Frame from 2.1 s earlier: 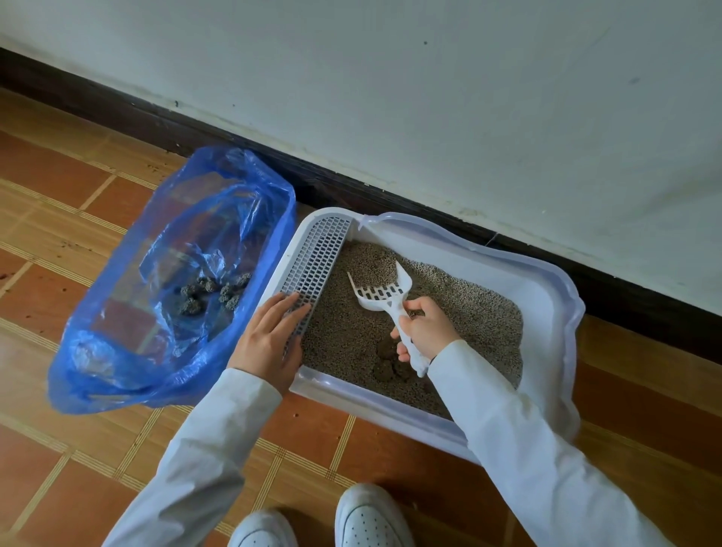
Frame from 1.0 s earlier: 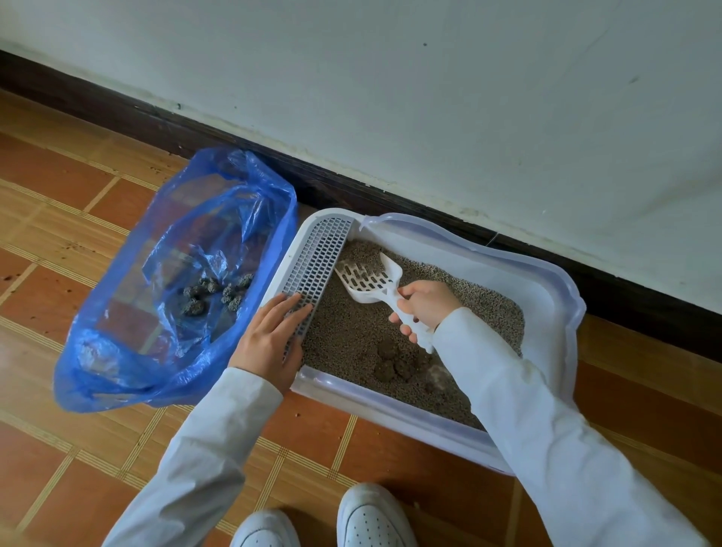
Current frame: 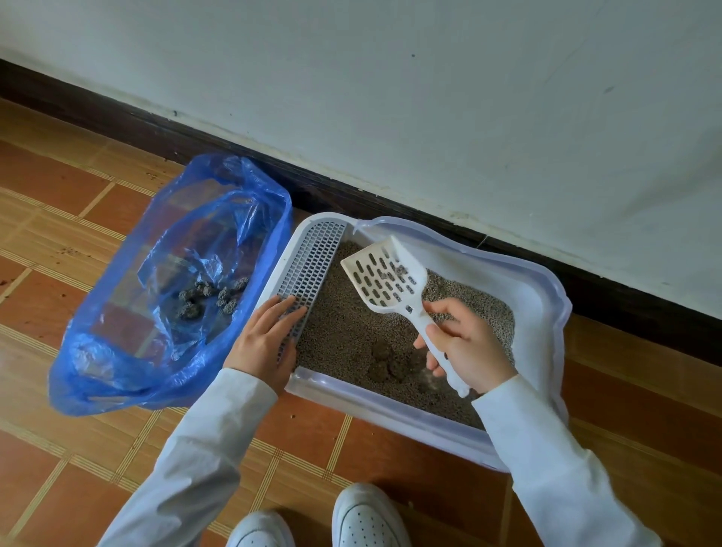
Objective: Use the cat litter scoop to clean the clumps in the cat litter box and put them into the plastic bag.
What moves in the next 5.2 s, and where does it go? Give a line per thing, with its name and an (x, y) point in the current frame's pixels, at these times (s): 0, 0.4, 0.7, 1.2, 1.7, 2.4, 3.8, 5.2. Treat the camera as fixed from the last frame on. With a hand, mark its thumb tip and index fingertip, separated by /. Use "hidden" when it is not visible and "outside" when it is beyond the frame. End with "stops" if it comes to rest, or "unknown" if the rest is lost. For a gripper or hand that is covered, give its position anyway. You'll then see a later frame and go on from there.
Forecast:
white slotted litter scoop: (403, 299) (381, 288) (295, 246) (224, 234) (396, 287) (437, 382) (441, 317) (217, 245)
gray-brown litter clump: hidden hidden hidden hidden hidden (388, 366) (416, 306) hidden
left hand: (286, 343)/(300, 310) (280, 333)/(289, 307) (257, 330)/(266, 309) (262, 336)/(271, 314) (289, 331)/(299, 309) (298, 334)/(309, 314) (298, 336)/(308, 315) (246, 335)/(249, 315)
right hand: (428, 328)/(419, 310) (410, 314)/(400, 294) (329, 268)/(318, 249) (277, 253)/(244, 220) (432, 309)/(416, 286) (472, 385)/(450, 374) (468, 352)/(457, 331) (274, 273)/(245, 244)

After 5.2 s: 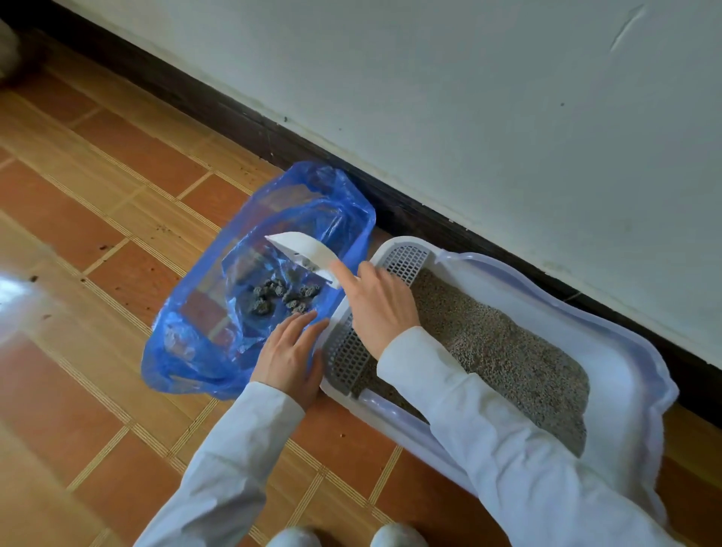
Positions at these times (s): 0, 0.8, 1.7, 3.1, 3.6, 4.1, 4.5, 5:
white slotted litter scoop: (312, 255) (514, 374) (444, 400) (506, 358) (402, 296) (317, 268) (316, 257) (513, 326)
gray-brown litter clump: hidden hidden (409, 377) (474, 330) (376, 283) (309, 266) hidden hidden
left hand: (321, 348)/(323, 327) (357, 351)/(363, 326) (356, 356)/(367, 332) (357, 355)/(368, 333) (330, 349)/(338, 333) (302, 348)/(311, 332) (307, 350)/(314, 331) (348, 350)/(359, 330)
right hand: (359, 292)/(338, 259) (551, 403)/(530, 380) (478, 417)/(459, 399) (531, 398)/(521, 373) (431, 325)/(420, 303) (355, 292)/(337, 264) (364, 291)/(340, 253) (542, 364)/(528, 336)

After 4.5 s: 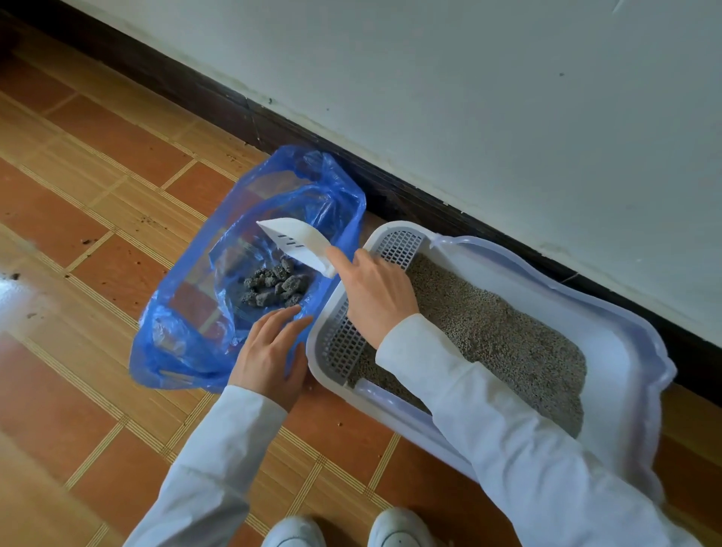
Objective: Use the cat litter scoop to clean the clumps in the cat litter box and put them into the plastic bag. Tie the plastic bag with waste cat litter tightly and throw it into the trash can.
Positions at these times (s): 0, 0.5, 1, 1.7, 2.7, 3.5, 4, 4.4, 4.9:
white slotted litter scoop: (306, 245) (504, 308) (521, 384) (506, 384) (470, 374) stops
blue plastic bag: (247, 272) (247, 272) (247, 272) (247, 272) (267, 278) (257, 273) (256, 277) (257, 279) (252, 283)
left hand: (300, 340)/(307, 321) (342, 339)/(353, 319) (373, 346)/(383, 330) (361, 343)/(368, 326) (186, 408)/(203, 350) (163, 333)/(176, 331) (172, 367)/(192, 346) (164, 367)/(183, 339) (175, 350)/(166, 346)
right hand: (357, 279)/(331, 240) (540, 347)/(526, 320) (549, 425)/(539, 403) (518, 373)/(512, 363) (301, 180)/(304, 164) (281, 183)/(287, 170) (280, 199)/(254, 185) (289, 222)/(258, 207) (280, 222)/(255, 209)

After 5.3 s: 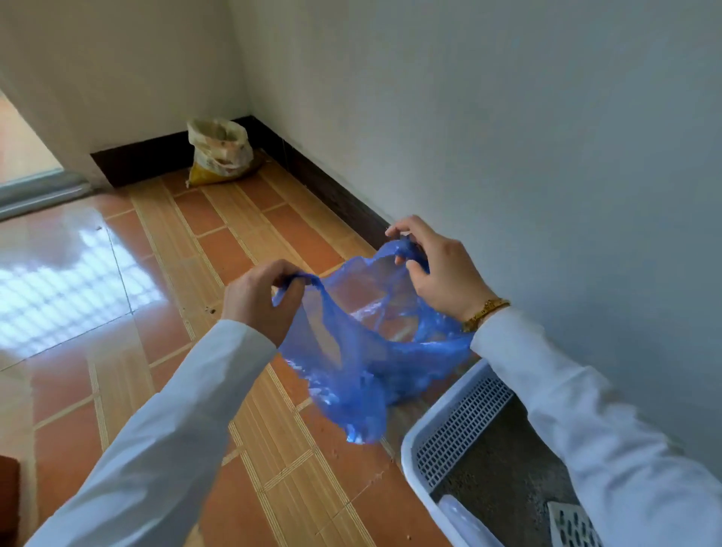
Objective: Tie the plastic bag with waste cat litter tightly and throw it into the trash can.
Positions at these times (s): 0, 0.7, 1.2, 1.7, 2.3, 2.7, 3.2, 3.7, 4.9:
blue plastic bag: (367, 336) (324, 309) (338, 358) (338, 370) (336, 370) (340, 372) (339, 369) (318, 358) (348, 395)
left hand: (300, 278)/(306, 281) (258, 167)/(287, 168) (317, 225)/(332, 206) (361, 259)/(362, 269) (333, 249)/(352, 266) (350, 282)/(362, 267) (337, 266)/(349, 289) (283, 252)/(296, 255) (235, 378)/(238, 390)
right hand: (417, 262)/(392, 235) (407, 156)/(426, 190) (380, 219)/(371, 201) (358, 278)/(343, 244) (345, 267)/(340, 264) (368, 263)/(362, 262) (338, 252)/(361, 264) (392, 250)/(396, 264) (471, 359)/(469, 361)

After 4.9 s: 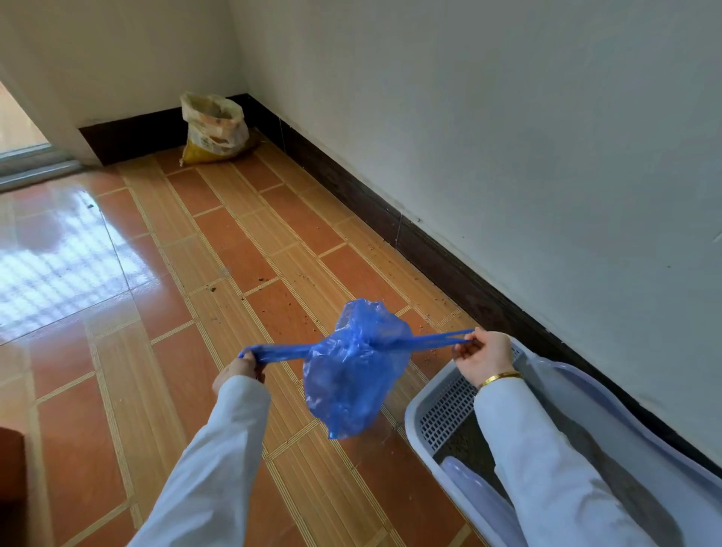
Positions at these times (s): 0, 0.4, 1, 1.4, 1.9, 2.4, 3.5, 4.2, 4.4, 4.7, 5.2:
blue plastic bag: (354, 367) (354, 357) (369, 348) (369, 346) (384, 325) (363, 339) (353, 328) (342, 66) hidden hidden hidden
left hand: (242, 352)/(246, 362) (250, 302)/(262, 298) (357, 279)/(360, 266) (350, 288)/(331, 291) (326, 274)/(329, 275) (330, 269)/(335, 274) (322, 280)/(321, 273) (259, 18)/outside unknown
right hand: (472, 332)/(471, 334) (469, 292)/(462, 298) (347, 309)/(329, 273) (379, 298)/(386, 273) (405, 278)/(425, 254) (375, 277)/(365, 265) (379, 281)/(380, 276) (399, 73)/(397, 52) unknown

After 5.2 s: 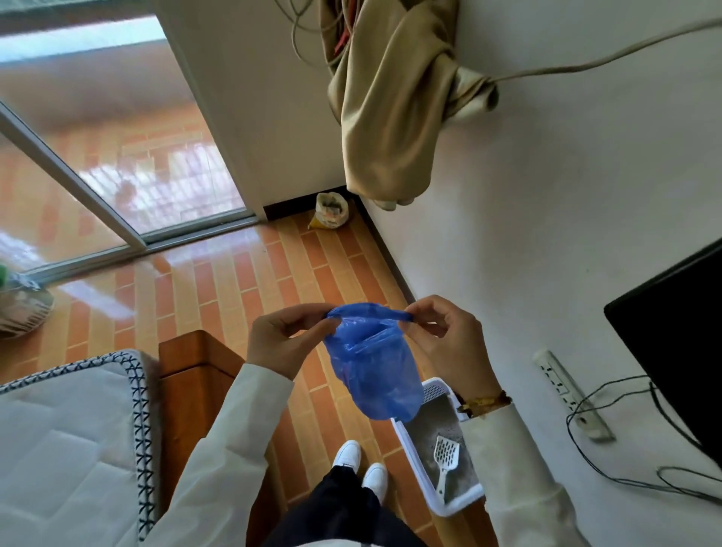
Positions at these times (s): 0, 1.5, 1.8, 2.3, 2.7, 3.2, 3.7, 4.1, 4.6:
blue plastic bag: (373, 362) (94, 122) (54, 95) outside outside outside outside outside outside
left hand: (334, 323)/(337, 307) (58, 118)/(44, 96) (9, 93)/outside outside outside outside outside outside outside
right hand: (399, 322)/(405, 312) (105, 105)/(102, 96) (53, 78)/(53, 74) outside outside outside outside outside outside

